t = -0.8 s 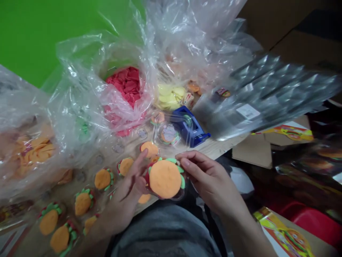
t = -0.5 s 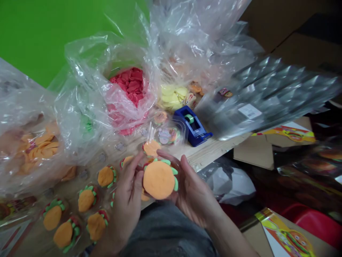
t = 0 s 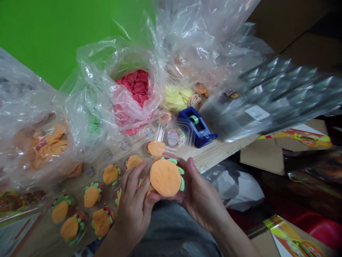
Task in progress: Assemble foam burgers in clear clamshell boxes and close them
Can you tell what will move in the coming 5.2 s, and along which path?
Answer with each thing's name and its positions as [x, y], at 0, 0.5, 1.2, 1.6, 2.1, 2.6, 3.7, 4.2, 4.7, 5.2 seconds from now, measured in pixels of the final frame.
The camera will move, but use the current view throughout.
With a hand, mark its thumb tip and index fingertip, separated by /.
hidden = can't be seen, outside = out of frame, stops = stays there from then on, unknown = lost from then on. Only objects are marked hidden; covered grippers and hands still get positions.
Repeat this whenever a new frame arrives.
foam burger in clear clamshell box: [166, 177] [161, 187] [155, 182] [158, 201] [155, 199] [160, 243] [164, 255] [161, 227] outside [170, 199]
right hand: [181, 157]/[165, 156] [171, 161]/[151, 164] [173, 168]/[161, 151] [176, 181]/[156, 162] [170, 188]/[158, 184] [179, 253]/[175, 248] [172, 235]/[172, 239] [169, 246]/[166, 236] [169, 232]/[163, 229] [187, 188]/[182, 183]

